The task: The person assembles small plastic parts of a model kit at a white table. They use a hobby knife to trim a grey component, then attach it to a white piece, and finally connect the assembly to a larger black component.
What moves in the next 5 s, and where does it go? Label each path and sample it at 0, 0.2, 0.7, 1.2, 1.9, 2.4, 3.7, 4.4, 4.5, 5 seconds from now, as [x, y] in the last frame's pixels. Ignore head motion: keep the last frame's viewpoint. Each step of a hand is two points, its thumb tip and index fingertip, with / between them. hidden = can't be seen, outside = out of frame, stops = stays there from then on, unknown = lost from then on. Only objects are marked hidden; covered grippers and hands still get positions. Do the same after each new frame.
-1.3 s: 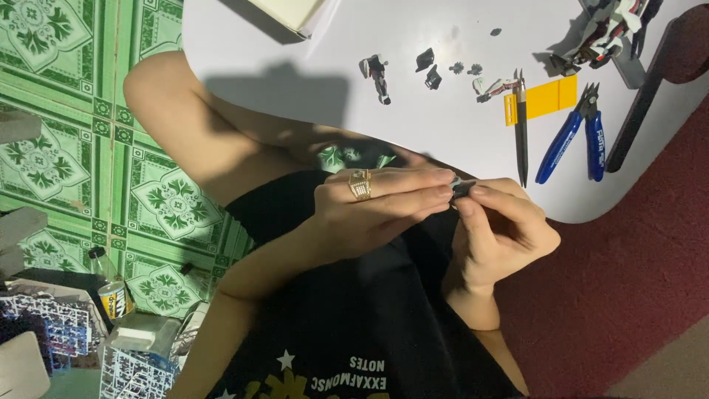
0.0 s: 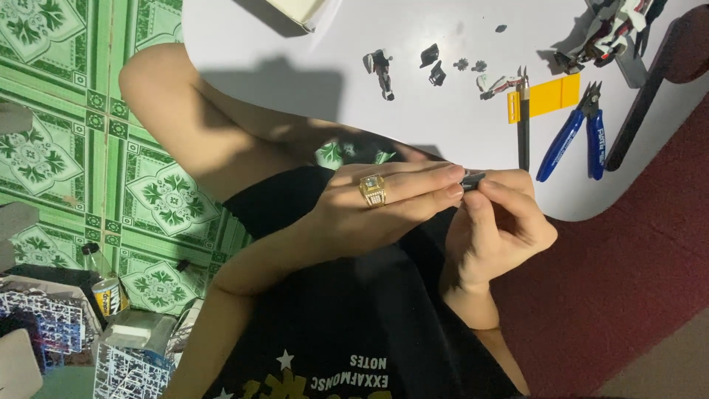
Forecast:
small grey plastic part: hidden hidden hidden hidden [455, 194] [469, 217] [475, 205] [467, 216] [462, 215] [452, 201]
small black and white model assembly: [472, 181] [470, 180] [458, 182] [448, 179] [463, 194] [478, 205] [481, 203] [490, 212] [493, 207] [495, 196]
left hand: [451, 193]/[463, 193] [449, 193]/[462, 194] [443, 195]/[450, 188] [416, 171]/[448, 171] [447, 204]/[451, 194] [462, 221]/[475, 192] [467, 208]/[474, 215] [461, 230]/[463, 218] [459, 231]/[460, 214] [445, 214]/[445, 204]
right hand: [474, 189]/[484, 182] [469, 189]/[480, 178] [460, 191]/[469, 179] [447, 192]/[459, 179] [459, 202]/[470, 179] [472, 207]/[490, 187] [486, 202]/[492, 196] [509, 200]/[482, 203] [513, 192]/[488, 195] [518, 188]/[497, 185]

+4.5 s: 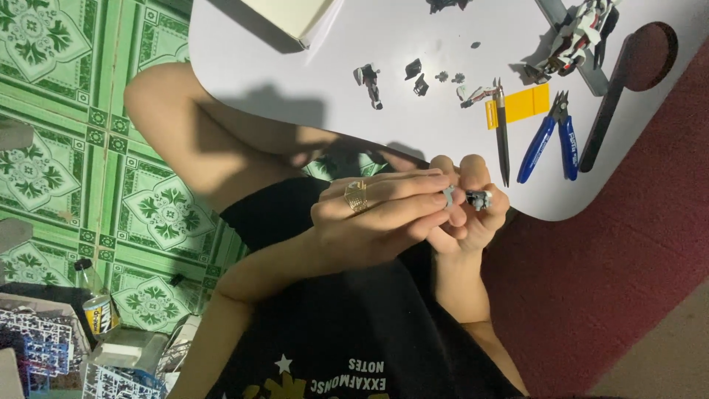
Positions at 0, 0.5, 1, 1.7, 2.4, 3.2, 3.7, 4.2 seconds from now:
small grey plastic part: [448, 197] [438, 188] [418, 173] [410, 170] [440, 152] [475, 141] [478, 156] [477, 160]
small black and white model assembly: [477, 199] [478, 188] [505, 180] [508, 202] [486, 136] [475, 138] [474, 150] [476, 156]
left hand: [446, 213]/[446, 196] [433, 201]/[432, 190] [413, 184]/[415, 172] [409, 180]/[409, 170] [454, 154]/[453, 139] [459, 143]/[469, 125] [474, 156]/[476, 141] [472, 159]/[474, 143]
right hand: [494, 184]/[472, 189] [498, 179]/[480, 178] [528, 180]/[510, 156] [529, 202]/[510, 186] [505, 140]/[493, 123] [488, 151]/[475, 145] [486, 160]/[485, 153] [483, 167]/[485, 159]

